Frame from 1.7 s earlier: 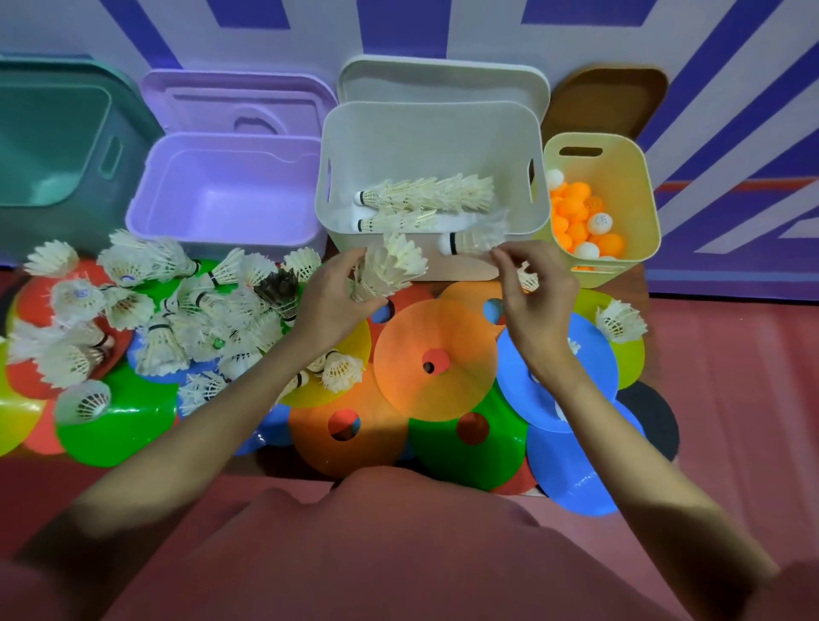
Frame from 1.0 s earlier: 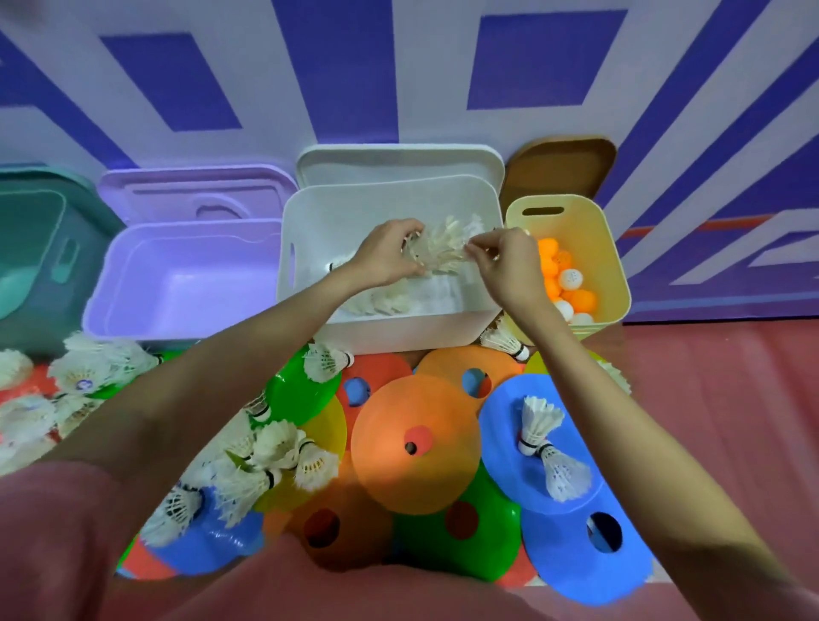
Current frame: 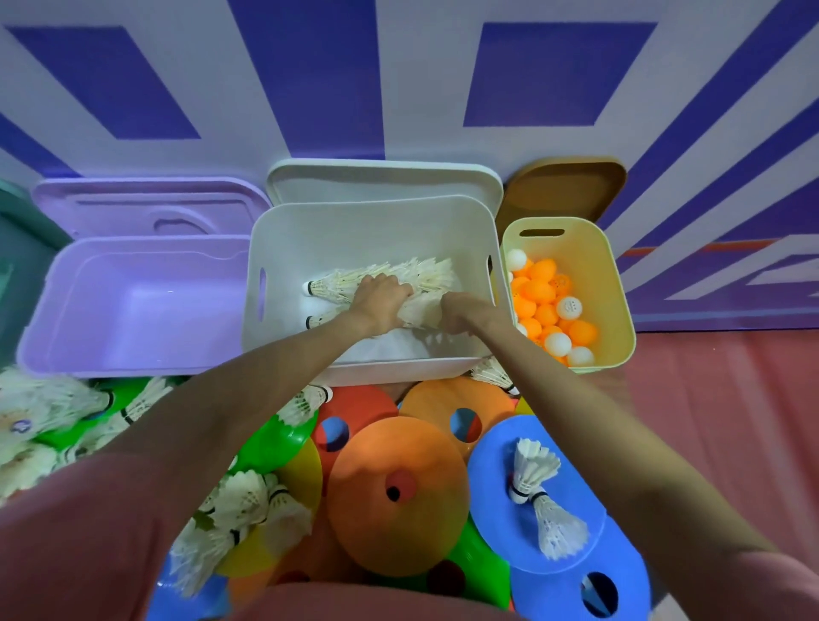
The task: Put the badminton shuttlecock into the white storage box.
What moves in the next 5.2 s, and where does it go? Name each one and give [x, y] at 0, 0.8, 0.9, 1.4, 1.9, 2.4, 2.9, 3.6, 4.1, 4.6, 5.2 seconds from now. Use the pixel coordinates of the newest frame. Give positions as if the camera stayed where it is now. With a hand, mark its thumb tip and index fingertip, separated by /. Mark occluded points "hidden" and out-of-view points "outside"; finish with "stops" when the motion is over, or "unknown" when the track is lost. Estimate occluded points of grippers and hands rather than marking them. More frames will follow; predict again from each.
white shuttlecock: [436, 310] [451, 344] [451, 344] hidden hidden hidden hidden hidden hidden hidden hidden
white feather shuttlecock: [531, 467] [531, 467] [531, 467] [531, 469] [533, 455] [508, 482] [502, 471] [466, 463] [428, 455] [409, 442] [360, 445]
white plastic shuttlecock: [557, 528] [557, 528] [557, 528] [557, 528] [591, 526] [533, 490] [518, 465] [486, 453] [443, 441] [421, 427] [372, 428]
white feather shuttlecock: [606, 432] [606, 432] [606, 432] [606, 432] [606, 432] [606, 432] [600, 430] [552, 464] [457, 432] [433, 416] [385, 416]
white feather shuttlecock: [494, 374] [494, 374] [494, 374] [494, 374] [494, 374] [494, 374] [494, 374] [494, 374] [494, 374] [470, 368] [490, 397]
left hand: [407, 320]/[405, 294] [456, 399]/[458, 386] [482, 444]/[481, 418] [544, 493]/[515, 452] [534, 489]/[525, 444] [512, 512]/[511, 462] [504, 508]/[500, 462] [479, 492]/[469, 449] [443, 490]/[424, 445] [425, 477]/[405, 435] [376, 482]/[347, 432]
right hand: [444, 322]/[451, 321] [542, 454]/[528, 429] [567, 487]/[555, 462] [581, 547]/[588, 514] [629, 539]/[627, 548] [562, 491]/[562, 505] [611, 460]/[607, 442] [572, 494]/[568, 485] [521, 442]/[514, 427] [498, 385]/[481, 368] [518, 425]/[516, 424]

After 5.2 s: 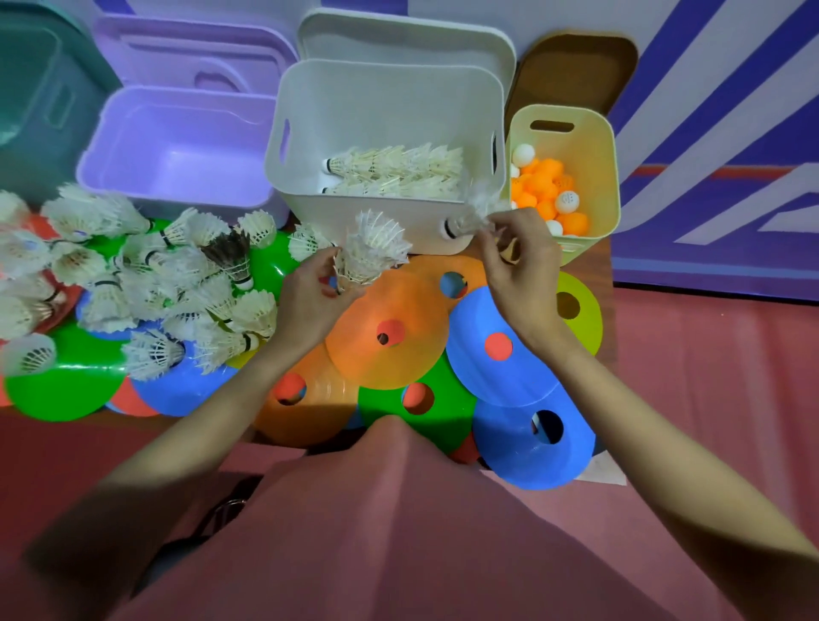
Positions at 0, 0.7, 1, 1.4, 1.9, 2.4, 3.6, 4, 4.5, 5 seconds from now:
white feather shuttlecock: [357, 264] [366, 133] [361, 185] [348, 210] hidden hidden hidden hidden hidden hidden
white plastic shuttlecock: [369, 251] [384, 128] [378, 185] [367, 208] hidden hidden hidden hidden hidden hidden
white feather shuttlecock: [380, 238] [397, 119] [392, 179] [378, 203] hidden hidden hidden hidden hidden hidden
white feather shuttlecock: [471, 218] [415, 115] [409, 180] [391, 207] hidden hidden hidden hidden hidden hidden
black feather shuttlecock: [230, 257] [230, 257] [230, 257] [230, 257] [230, 257] [231, 255] [223, 244] [188, 251] [190, 252] [198, 251]
white plastic shuttlecock: [307, 242] [307, 242] [307, 242] [307, 242] [307, 242] [309, 245] [247, 229] [208, 229] [209, 232] [223, 232]
white feather shuttlecock: [257, 228] [257, 228] [257, 228] [257, 228] [257, 228] [257, 228] [257, 228] [257, 228] [255, 225] [214, 174]
left hand: [366, 289]/[346, 248] [369, 164]/[358, 132] [355, 201]/[365, 171] [337, 223]/[342, 206] [338, 168]/[345, 159] [213, 222]/[210, 210] [237, 256]/[194, 203] [196, 250]/[153, 215] [190, 252]/[151, 218] [196, 249]/[161, 209]
right hand: [489, 227]/[488, 230] [435, 119]/[433, 132] [426, 174]/[431, 179] [402, 208]/[402, 216] [376, 184]/[383, 182] [306, 248]/[290, 229] [228, 230]/[223, 230] [262, 240]/[250, 216] [273, 246]/[267, 246] [245, 187]/[245, 186]

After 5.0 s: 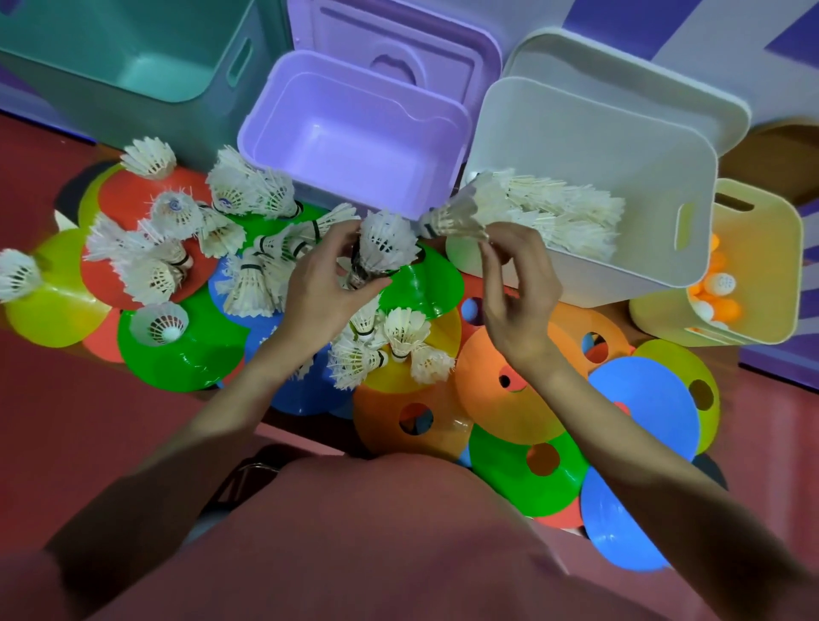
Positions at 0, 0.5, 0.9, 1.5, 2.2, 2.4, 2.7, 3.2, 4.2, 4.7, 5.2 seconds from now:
black feather shuttlecock: [366, 262] [381, 258] [373, 260] [401, 254] [578, 171] [594, 201] [587, 240] [557, 266] hidden hidden hidden
white plastic shuttlecock: [385, 243] [399, 248] [390, 249] [417, 245] [595, 179] [609, 209] [600, 247] [570, 275] hidden hidden hidden
white feather shuttlecock: [458, 215] [423, 229] [409, 235] [446, 234] [639, 176] [651, 201] [636, 238] [604, 268] hidden hidden hidden
white feather shuttlecock: [406, 330] [406, 330] [406, 330] [550, 244] [689, 167] [675, 198] [651, 236] [619, 269] hidden hidden hidden
left hand: [392, 276]/[363, 223] [408, 279]/[389, 227] [399, 285]/[376, 233] [426, 279]/[415, 225] [600, 202]/[617, 153] [600, 231]/[616, 195] [582, 260]/[600, 236] [561, 272]/[571, 257] [558, 230]/[567, 224] [408, 329]/[410, 314] [355, 410]/[371, 339]
right hand: [494, 241]/[486, 236] [440, 257]/[433, 238] [420, 342]/[419, 318] [589, 250]/[586, 264] [704, 182]/[689, 188] [694, 198]/[682, 206] [666, 228]/[667, 221] [641, 262]/[635, 252] [594, 273]/[590, 249] [488, 378]/[478, 350] [452, 371]/[453, 337]

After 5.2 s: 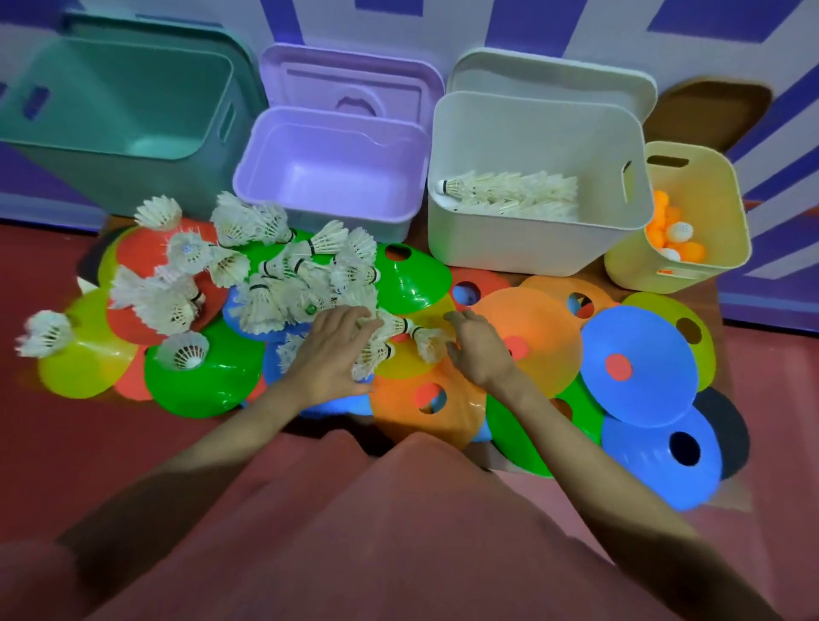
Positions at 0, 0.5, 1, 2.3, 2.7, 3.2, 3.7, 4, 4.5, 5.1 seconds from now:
white feather shuttlecock: [430, 342] [436, 334] [442, 343] [362, 298] [309, 286] [322, 277] [318, 268] [307, 259] [318, 265] [348, 237]
white feather shuttlecock: [370, 357] [369, 349] [365, 349] [345, 303] [296, 294] [306, 284] [306, 279] [297, 273] [305, 277] [334, 245]
white plastic shuttlecock: [352, 273] [352, 273] [352, 273] hidden [353, 271] [359, 228] [340, 251] [327, 243] [336, 249] [370, 227]
white shuttlecock: hidden hidden hidden hidden [339, 300] [339, 300] [339, 300] [346, 300] [365, 213] [364, 195]
left hand: [372, 396]/[374, 329] [370, 352]/[378, 330] [339, 358]/[370, 331] [370, 323]/[332, 244] [313, 313]/[283, 271] [319, 298]/[297, 248] [324, 290]/[296, 234] [317, 288]/[286, 240] [318, 291]/[298, 249] [348, 262]/[335, 211]
right hand: [453, 344]/[448, 316] [450, 323]/[456, 333] [458, 329]/[459, 337] [374, 285]/[385, 284] [351, 270]/[371, 262] [383, 223]/[374, 230] [358, 225]/[351, 236] [365, 312]/[359, 291] [397, 229]/[398, 237] [390, 216]/[388, 222]

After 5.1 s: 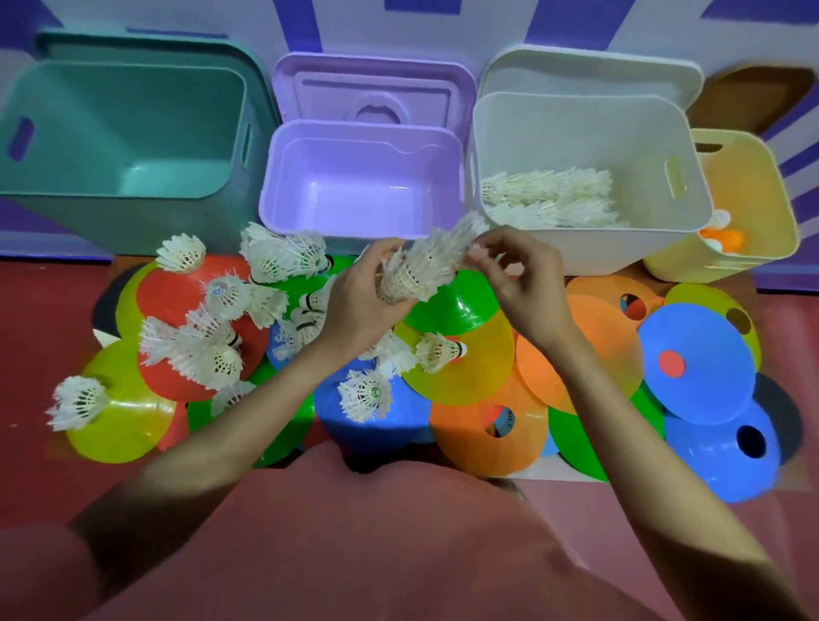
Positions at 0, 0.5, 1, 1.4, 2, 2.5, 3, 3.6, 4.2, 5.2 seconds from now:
white feather shuttlecock: [416, 270] [547, 161] [548, 211] [538, 234] hidden hidden hidden hidden hidden hidden
white feather shuttlecock: [399, 279] [525, 161] [534, 212] [523, 234] hidden hidden hidden hidden hidden hidden
white plastic shuttlecock: [436, 256] [573, 160] [562, 210] [551, 233] hidden hidden hidden hidden hidden hidden
white shuttlecock: [462, 238] [615, 150] [588, 201] hidden hidden hidden hidden hidden hidden hidden
white shuttlecock with red-marked cork: [439, 352] [439, 352] [439, 352] [439, 352] [439, 352] [439, 352] [437, 352] [465, 331] [432, 317] [321, 333]
white feather shuttlecock: [393, 355] [393, 355] [393, 355] [393, 355] [393, 355] [393, 355] [397, 353] [403, 354] [418, 319] [308, 341]
left hand: [421, 298]/[400, 244] [531, 193]/[529, 133] [530, 232]/[538, 187] [513, 245]/[522, 219] [516, 233]/[524, 199] [457, 220]/[465, 211] [396, 359]/[416, 328] [400, 327]/[388, 341] [402, 298]/[382, 315] [321, 372]/[291, 337]
right hand: [474, 250]/[472, 257] [614, 164]/[633, 145] [582, 211]/[585, 199] [574, 227]/[565, 227] [570, 211]/[575, 215] [532, 240]/[521, 231] [468, 357]/[439, 342] [481, 342]/[485, 340] [444, 346]/[447, 327] [376, 390]/[396, 380]

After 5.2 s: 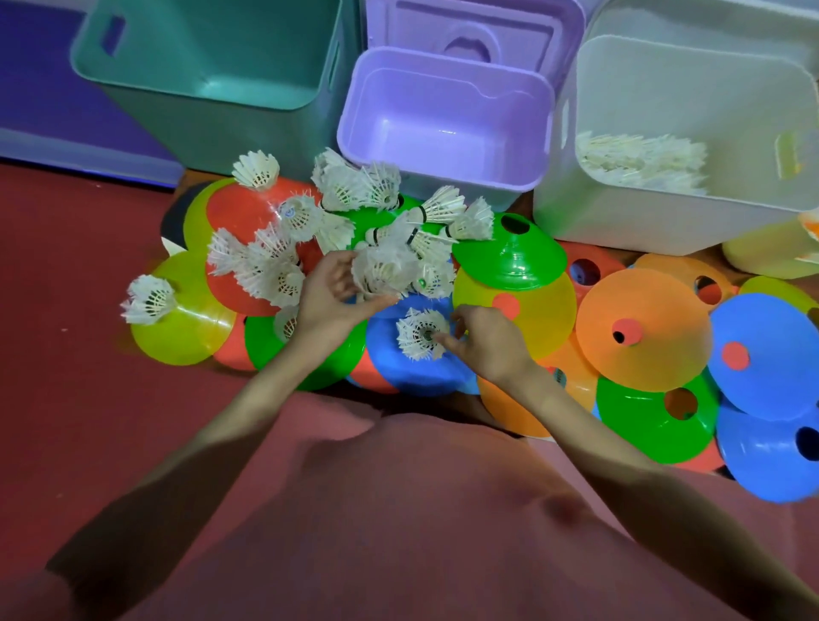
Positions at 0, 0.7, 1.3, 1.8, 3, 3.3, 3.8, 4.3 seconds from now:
white shuttlecock with red-marked cork: [389, 268] [394, 275] [390, 269] [382, 266] [751, 127] [762, 151] [683, 197] hidden
white feather shuttlecock: [375, 274] [379, 282] [378, 277] [370, 275] [722, 126] [736, 152] [665, 199] hidden
white shuttlecock with green label: [422, 333] [475, 249] [403, 257] [392, 254] [795, 120] [802, 141] [708, 192] hidden
white shuttlecock with green label: [434, 277] [434, 277] [434, 274] [434, 272] outside outside [728, 190] hidden
left hand: [391, 302]/[364, 265] [392, 309]/[367, 269] [397, 301]/[367, 263] [390, 298]/[360, 263] [751, 153]/[738, 113] [759, 173]/[737, 153] [676, 214]/[679, 190] [675, 167]/[676, 157]
right hand: [436, 332]/[455, 327] [513, 245]/[511, 255] [450, 243]/[447, 252] [439, 299]/[442, 298] outside outside [750, 186]/[738, 190] [734, 169]/[726, 159]

